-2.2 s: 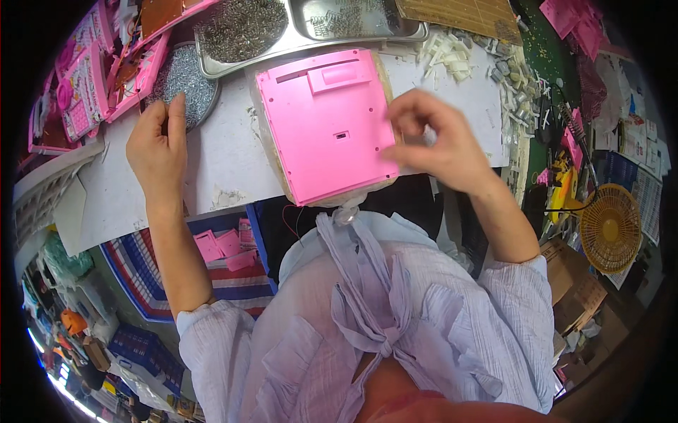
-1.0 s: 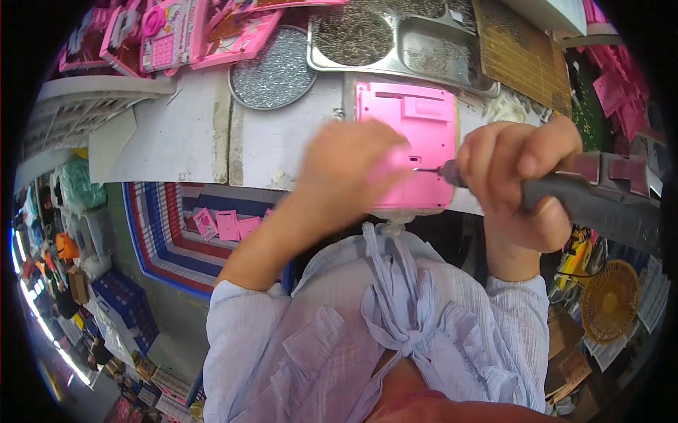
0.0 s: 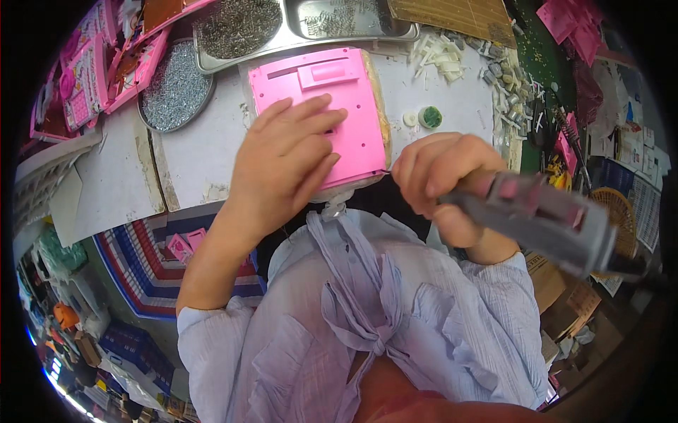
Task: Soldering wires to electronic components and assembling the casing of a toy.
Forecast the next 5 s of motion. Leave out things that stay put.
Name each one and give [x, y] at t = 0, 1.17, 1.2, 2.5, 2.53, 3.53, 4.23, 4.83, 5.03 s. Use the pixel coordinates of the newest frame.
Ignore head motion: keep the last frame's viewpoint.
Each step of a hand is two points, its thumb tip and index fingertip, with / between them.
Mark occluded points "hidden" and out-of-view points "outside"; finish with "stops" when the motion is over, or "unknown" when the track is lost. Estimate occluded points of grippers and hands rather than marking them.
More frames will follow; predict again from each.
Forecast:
gray electric screwdriver: [519, 211] [509, 65] [526, 55] outside outside outside outside outside [272, 48]
left hand: [325, 151]/[319, 144] [330, 155]/[319, 156] [330, 153]/[321, 154] [292, 145]/[277, 140] [296, 151]/[282, 147] [309, 150]/[292, 161] [312, 150]/[293, 162] [301, 146]/[294, 140] [289, 144]/[280, 135]
right hand: [435, 236]/[440, 192] [414, 88]/[436, 83] [413, 62]/[434, 63] [306, 5]/[266, 1] outside [208, 87]/[220, 65] [222, 61]/[220, 49] outside [322, 99]/[230, 71]

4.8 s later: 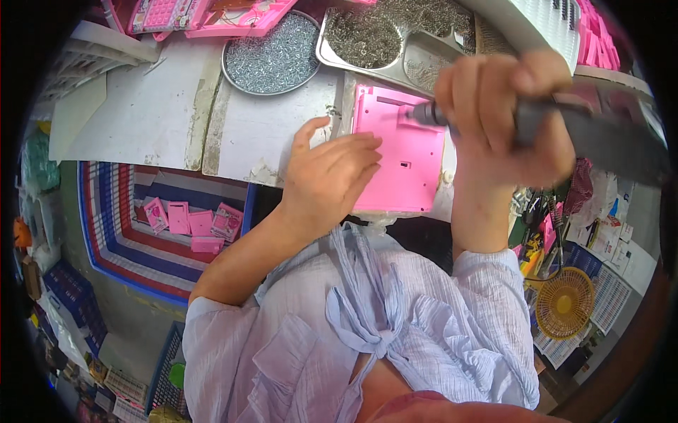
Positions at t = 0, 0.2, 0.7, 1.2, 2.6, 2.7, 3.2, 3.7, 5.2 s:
gray electric screwdriver: [556, 129] [556, 186] [538, 185] [510, 206] [485, 247] [552, 239] [560, 187] [542, 221] [596, 147]
left hand: [375, 168]/[376, 162] [370, 163]/[372, 153] [359, 147]/[355, 128] [284, 57]/[273, 64] [352, 190]/[376, 171] [370, 191]/[392, 168] [384, 176]/[408, 156] [388, 177]/[412, 156] outside
right hand: [551, 130]/[520, 78] [561, 212]/[518, 157] [531, 210]/[492, 157] [436, 221]/[426, 185] [417, 247]/[417, 232] [523, 240]/[507, 216] [535, 171]/[528, 146] [519, 222]/[507, 193] [573, 163]/[600, 141]

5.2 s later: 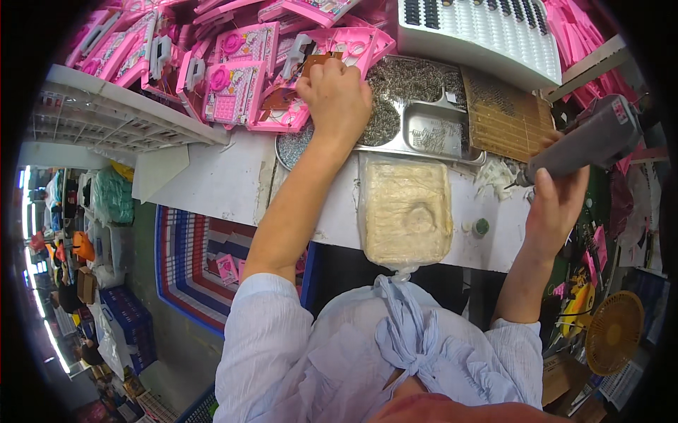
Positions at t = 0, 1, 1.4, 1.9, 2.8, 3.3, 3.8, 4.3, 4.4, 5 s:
gray electric screwdriver: [583, 143] [526, 119] [504, 112] stops
open pink toy casing with circuit board: [341, 53] [417, 208] [408, 207] [405, 209] [407, 211] [411, 206] [408, 210] [405, 211] [406, 212] [406, 205]
left hand: [366, 83]/[355, 80] [379, 265]/[383, 260] [378, 263]/[381, 256] [384, 263]/[383, 255] [407, 227]/[413, 202] [427, 237]/[430, 217] [370, 233]/[381, 217] [364, 276]/[370, 268] [356, 275]/[358, 267] [372, 263]/[373, 251]
right hand: [546, 169]/[576, 133] [456, 203]/[456, 198] [434, 199]/[435, 193] [424, 202]/[426, 199] [439, 210]/[422, 201] [456, 235]/[454, 195] [423, 248]/[412, 226] [391, 264]/[383, 248] [384, 263]/[379, 250] [382, 264]/[383, 252]

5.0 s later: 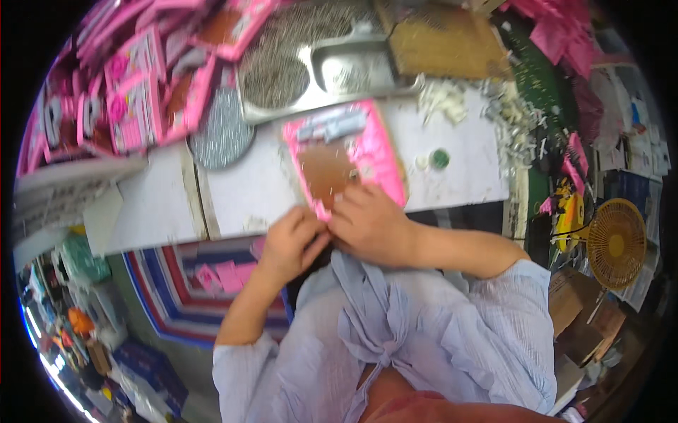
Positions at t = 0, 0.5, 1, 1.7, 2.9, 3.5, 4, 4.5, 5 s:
white plastic latch: hidden hidden hidden hidden [471, 151] [392, 135] [395, 135] [397, 145] [399, 155]
left hand: [328, 235]/[324, 223] [321, 239]/[319, 229] [322, 237]/[318, 227] [321, 224]/[357, 195] [369, 66]/[360, 59] [376, 119]/[377, 108] [382, 120]/[376, 116] [361, 113]/[362, 134] [332, 166]/[351, 166]
right hand: [339, 234]/[335, 220] outside outside [381, 203]/[376, 194] [468, 159]/[476, 151] [379, 81]/[377, 131] [403, 109]/[388, 126] [393, 92]/[396, 83] [398, 171]/[397, 139]

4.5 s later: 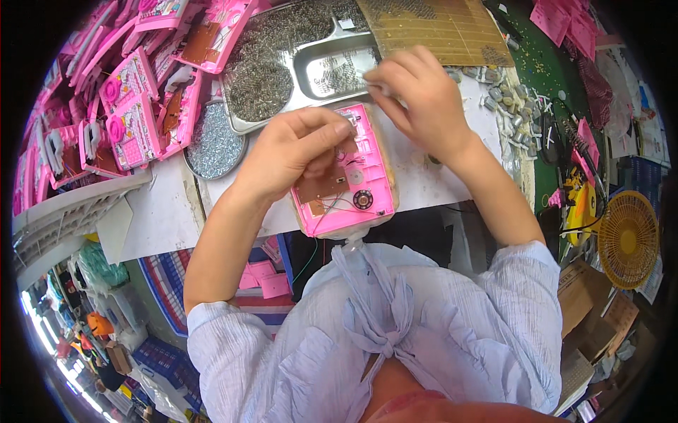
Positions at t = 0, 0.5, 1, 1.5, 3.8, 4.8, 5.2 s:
white plastic latch: [379, 147] [381, 157] [374, 226] [432, 186] hidden [366, 174] [366, 174]
small gray plastic latch: hidden hidden hidden hidden [413, 183] [458, 169] [477, 166]
left hand: [341, 117]/[344, 139] [316, 173]/[337, 171] [361, 231]/[373, 235] [367, 168]/[361, 158] [421, 198]/[411, 186] [410, 16]/[399, 11] [402, 3]/[396, 2]
right hand: [376, 91]/[377, 81] [384, 174]/[380, 142] [390, 237]/[379, 222] [431, 199]/[425, 171] [428, 196]/[428, 185] [461, 188]/[454, 152] [474, 183]/[474, 151]

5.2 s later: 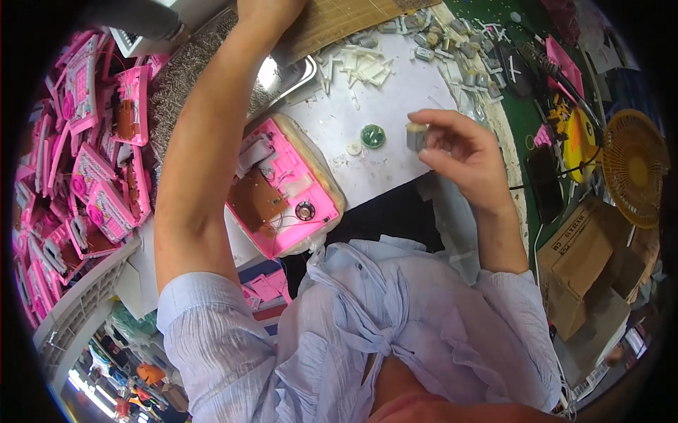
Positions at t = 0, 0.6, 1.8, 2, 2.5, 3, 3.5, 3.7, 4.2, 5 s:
open pink toy casing with circuit board: [275, 188] [275, 188] [275, 188] [275, 188] [275, 188] [271, 187] [272, 193] [272, 195] [267, 195] [263, 202]
small gray plastic latch: [416, 136] [372, 130] [328, 219] [318, 225] [335, 174] [311, 168] [298, 156] [295, 157] hidden hidden
left hand: outside [323, 205]/[322, 195] [313, 225]/[299, 224] [307, 225]/[296, 222] [296, 194]/[277, 181] [298, 219]/[296, 204] [259, 202]/[251, 200] [268, 210]/[259, 208] [270, 211]/[257, 210] [253, 213]/[234, 210]
right hand: [419, 156]/[406, 120] [392, 132]/[369, 119] [334, 228]/[311, 211] [333, 231]/[310, 223] [341, 183]/[325, 171] [325, 172]/[306, 162] [310, 160]/[295, 147] [309, 158]/[295, 147] [265, 167]/[254, 157] [251, 194]/[240, 187]

